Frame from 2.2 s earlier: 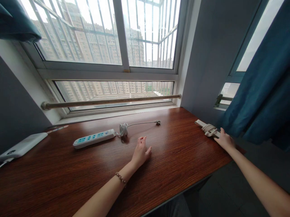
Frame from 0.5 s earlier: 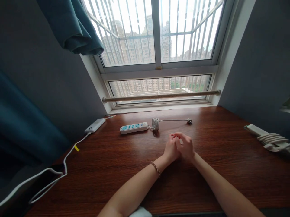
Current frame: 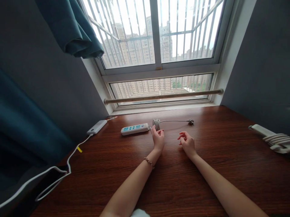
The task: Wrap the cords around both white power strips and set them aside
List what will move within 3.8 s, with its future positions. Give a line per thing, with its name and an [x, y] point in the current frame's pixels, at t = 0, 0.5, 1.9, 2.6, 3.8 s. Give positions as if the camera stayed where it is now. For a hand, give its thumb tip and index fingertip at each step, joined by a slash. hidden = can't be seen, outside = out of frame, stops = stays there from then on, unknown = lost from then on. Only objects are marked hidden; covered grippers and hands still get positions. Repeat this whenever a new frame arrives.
left hand: [162, 131]/[156, 125] [162, 130]/[158, 131] [161, 129]/[162, 133] [162, 132]/[166, 134] [157, 128]/[157, 134]
right hand: [181, 138]/[180, 135] [181, 138]/[180, 135] [199, 124]/[198, 125] [199, 124]/[198, 128] [198, 124]/[198, 128]

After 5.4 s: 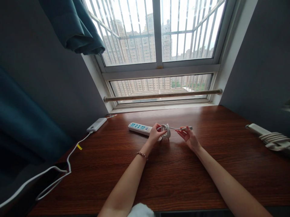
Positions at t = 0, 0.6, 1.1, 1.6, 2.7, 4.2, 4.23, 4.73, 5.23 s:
white power strip with blue sockets and cord: [140, 128] [140, 128] [141, 128] [140, 128] [142, 130] [146, 132] stops
right hand: [186, 127]/[183, 128] [183, 128]/[181, 131] [176, 133]/[179, 127] [179, 131]/[179, 128] [170, 136]/[167, 139] [169, 138]/[169, 135] [170, 138]/[169, 135] [171, 138]/[171, 141] [174, 134]/[173, 135]

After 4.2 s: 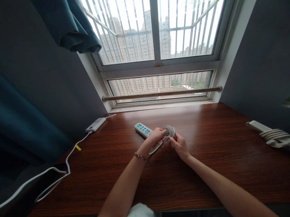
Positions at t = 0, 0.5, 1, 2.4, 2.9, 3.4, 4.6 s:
white power strip with blue sockets and cord: [145, 131] [145, 131] [144, 131] [146, 132] [146, 132] [147, 132] [135, 127]
left hand: [169, 130]/[166, 137] [167, 136]/[164, 140] [166, 137]/[163, 140] [158, 121]/[158, 123] [179, 132]/[177, 125] [173, 133]/[176, 132] [140, 128]/[133, 122]
right hand: [169, 137]/[168, 134] [170, 137]/[171, 140] [174, 133]/[172, 134] [173, 133]/[176, 132] [179, 131]/[179, 128] unknown

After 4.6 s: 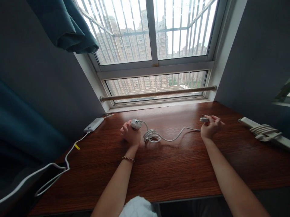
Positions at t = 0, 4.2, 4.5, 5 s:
white power strip with blue sockets and cord: [133, 125] [136, 107] [140, 113] [156, 107]
left hand: [138, 126]/[131, 121] [147, 102]/[140, 95] [153, 110]/[149, 104] [157, 117]/[154, 102]
right hand: [208, 119]/[205, 117] [238, 83]/[235, 82] [156, 107]/[160, 95] [162, 101]/[168, 100]

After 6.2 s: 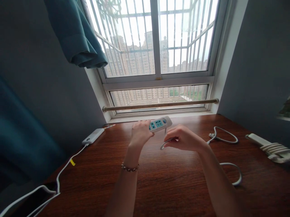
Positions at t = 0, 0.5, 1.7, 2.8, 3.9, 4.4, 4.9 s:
white power strip with blue sockets and cord: [155, 125] [168, 126] [170, 126] [164, 141] [157, 122] [153, 117] [140, 121]
left hand: [153, 133]/[151, 126] [167, 139]/[165, 125] [167, 141]/[170, 130] [166, 137]/[166, 147] [162, 130]/[159, 130] unknown
right hand: [163, 145]/[166, 147] [169, 127]/[171, 132] unknown

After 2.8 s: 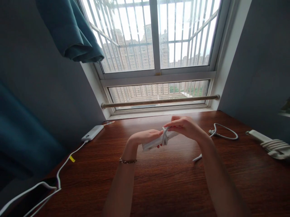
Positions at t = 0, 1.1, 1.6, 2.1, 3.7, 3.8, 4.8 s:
white power strip with blue sockets and cord: [162, 139] [155, 119] [152, 114] [138, 118] [149, 108] [146, 107] [172, 142]
left hand: [165, 134]/[165, 144] [161, 127]/[158, 127] unknown
right hand: [167, 130]/[164, 128] [153, 129]/[155, 134] [155, 139]/[159, 143] [167, 125]/[169, 126] [156, 136]/[157, 126] [157, 136]/[160, 129] [171, 127]/[169, 125]

